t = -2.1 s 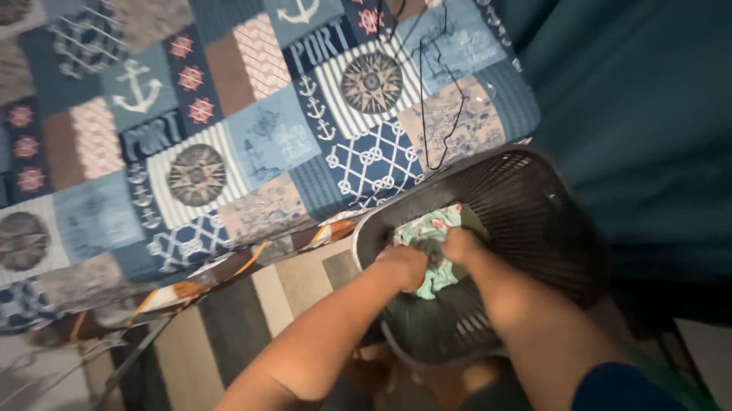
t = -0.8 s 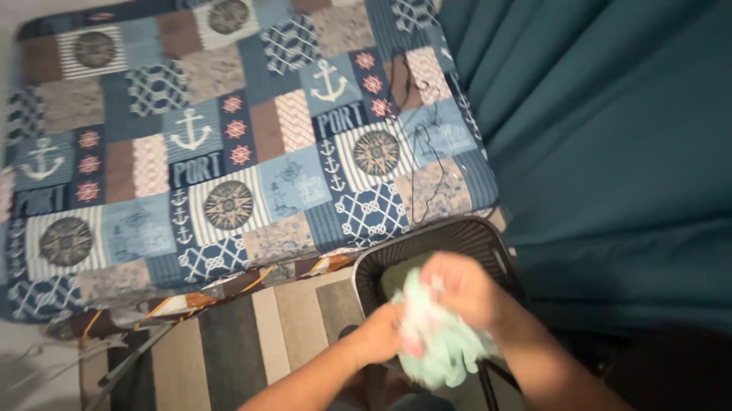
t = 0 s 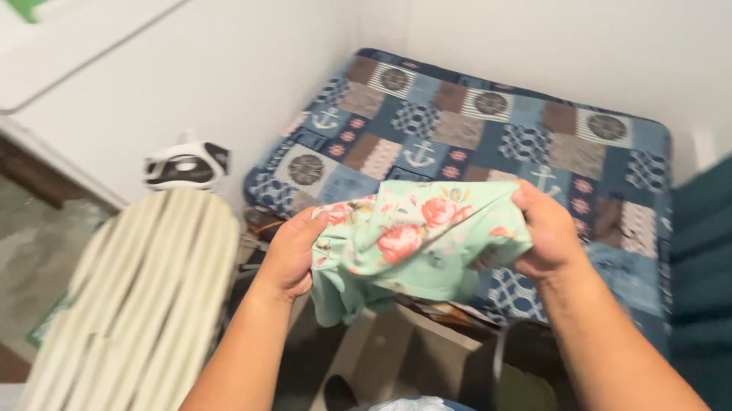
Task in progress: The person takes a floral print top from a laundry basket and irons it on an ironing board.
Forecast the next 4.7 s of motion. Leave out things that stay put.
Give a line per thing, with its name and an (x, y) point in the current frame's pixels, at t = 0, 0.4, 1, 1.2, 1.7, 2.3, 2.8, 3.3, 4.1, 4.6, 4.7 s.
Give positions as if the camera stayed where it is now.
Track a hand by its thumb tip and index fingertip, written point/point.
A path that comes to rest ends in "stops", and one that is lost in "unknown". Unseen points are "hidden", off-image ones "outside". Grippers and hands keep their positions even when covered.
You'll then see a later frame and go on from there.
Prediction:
mint green floral top: (412, 242) (310, 223) (198, 263) (194, 275) (177, 282) (178, 306) (153, 348) (197, 316) (147, 319) (117, 346) (127, 343)
left hand: (326, 214)/(345, 210) (281, 254)/(287, 252) (141, 248)/(145, 229) (131, 246)/(136, 225) outside outside outside (151, 295)/(150, 301) outside/(15, 309) outside outside
right hand: (512, 187)/(479, 190) (335, 139)/(301, 158) (238, 178)/(236, 181) (224, 268)/(209, 226) (268, 194)/(265, 202) (116, 181)/(130, 184) (155, 237)/(153, 228) (249, 226)/(264, 225) (221, 236)/(223, 247) (164, 252)/(163, 263) (154, 222)/(160, 230)

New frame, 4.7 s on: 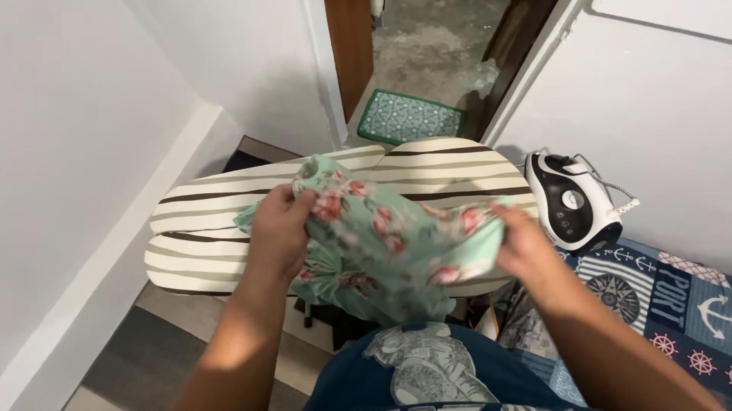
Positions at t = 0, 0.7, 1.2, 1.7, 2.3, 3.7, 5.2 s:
mint green floral top: (372, 245) (369, 243) (389, 236) (390, 233) (408, 239) (437, 236) (388, 231)
left hand: (309, 191)/(315, 183) (315, 257)/(303, 254) (356, 184)/(353, 185) (361, 167)/(357, 170) (445, 178)/(443, 176) (488, 161)/(489, 162) (378, 188)/(366, 191)
right hand: (490, 202)/(482, 209) (509, 264)/(503, 244) (510, 194)/(514, 190) (514, 172)/(512, 176) (481, 240)/(491, 236) (504, 231)/(505, 236) (455, 204)/(476, 176)

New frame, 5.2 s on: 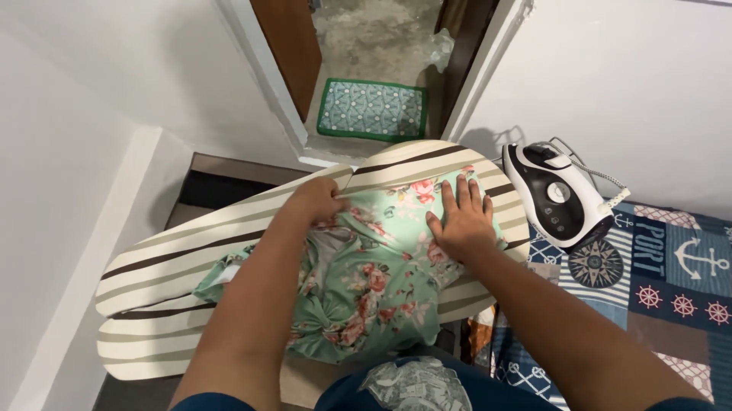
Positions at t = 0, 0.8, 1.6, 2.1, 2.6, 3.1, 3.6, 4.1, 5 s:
mint green floral top: (360, 265) (345, 278) (345, 278) (345, 278) (345, 278) (345, 278) (345, 278) (345, 278) (337, 270)
black and white clothes iron: (557, 194) (557, 194) (552, 198) (454, 211) (391, 230) (397, 234) (443, 229) (474, 219) (447, 247)
left hand: (344, 208)/(332, 212) (439, 228)/(442, 205) (463, 233)/(453, 208) (344, 227)/(331, 211) (341, 234)/(337, 217) (343, 233)/(337, 219) (345, 229)/(338, 220) (399, 233)/(396, 202) (412, 322)/(416, 318)
right hand: (430, 216)/(448, 181) (449, 225)/(461, 193) (538, 174)/(560, 172) (436, 204)/(462, 179) (376, 217)/(400, 200) (387, 231)/(400, 204) (426, 225)/(445, 198) (458, 207)/(485, 193) (431, 228)/(458, 220)

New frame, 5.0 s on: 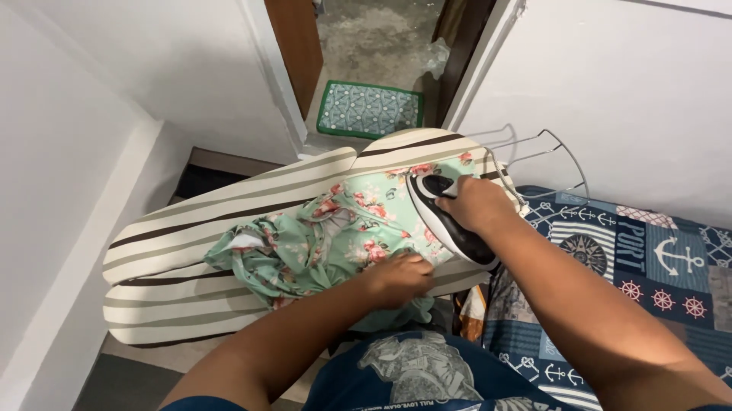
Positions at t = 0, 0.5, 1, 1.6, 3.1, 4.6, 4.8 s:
mint green floral top: (349, 242) (348, 236) (362, 237) (362, 237) (362, 237) (335, 269) (346, 290)
black and white clothes iron: (455, 217) (489, 238) (502, 202) (430, 215) (522, 198) (548, 180) (548, 180)
left hand: (419, 296)/(422, 294) (432, 274)/(425, 274) (439, 212)/(427, 180) (340, 186)/(329, 183) (401, 190)/(393, 165) (400, 252)/(401, 252) (335, 303)/(336, 269)
right hand: (438, 203)/(464, 197) (467, 228)/(496, 222) (490, 180)/(518, 183) (418, 216)/(432, 197) (504, 182)/(530, 178) (383, 268)/(371, 235) (359, 271)/(340, 259)

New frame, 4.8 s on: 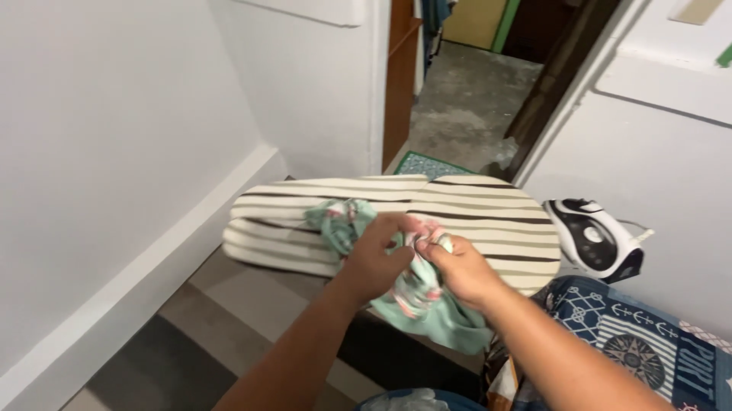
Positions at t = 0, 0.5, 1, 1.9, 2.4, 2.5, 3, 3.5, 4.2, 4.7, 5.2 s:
mint green floral top: (406, 274) (391, 316) (393, 313) (411, 323) (432, 283) (457, 267) (459, 279) (468, 293) (468, 288) (470, 295) (470, 295)
left hand: (409, 253)/(414, 230) (392, 301)/(407, 285) (411, 309)/(422, 305) (370, 325)/(364, 303) (355, 193)/(362, 190) (402, 155)/(399, 153) (454, 198)/(445, 199) (446, 216)/(442, 215) (445, 222)/(432, 213) (460, 268)/(460, 234) (508, 258)/(501, 228)
right hand: (427, 245)/(412, 236) (400, 298)/(393, 293) (436, 290)/(444, 273) (466, 287)/(461, 286) (504, 300)/(487, 291) (544, 246)/(517, 249) (528, 260)/(531, 263) (533, 266)/(531, 271) (515, 252)/(516, 246) (478, 240)/(480, 219) (578, 229)/(597, 209)

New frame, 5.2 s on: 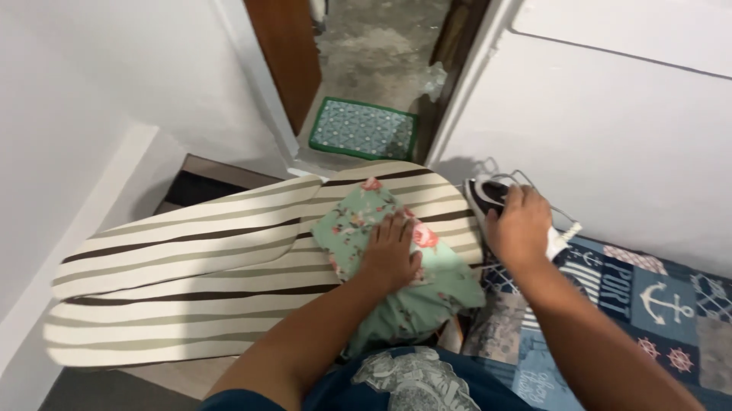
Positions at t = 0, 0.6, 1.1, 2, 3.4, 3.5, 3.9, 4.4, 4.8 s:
black and white clothes iron: (512, 219) (469, 211) (368, 247) (365, 245) (390, 235) (381, 256) (401, 252) (430, 253) (371, 244)
left hand: (418, 255)/(408, 219) (346, 246)/(344, 222) (300, 232)/(305, 223) (306, 235)/(302, 234) stops
right hand: (489, 215)/(508, 189) (455, 206)/(479, 185) (350, 252)/(370, 229) (350, 247)/(370, 224) (373, 228)/(396, 215) (365, 249)/(382, 229) (384, 251)/(400, 231) (419, 255)/(439, 231) (350, 238)/(373, 218)

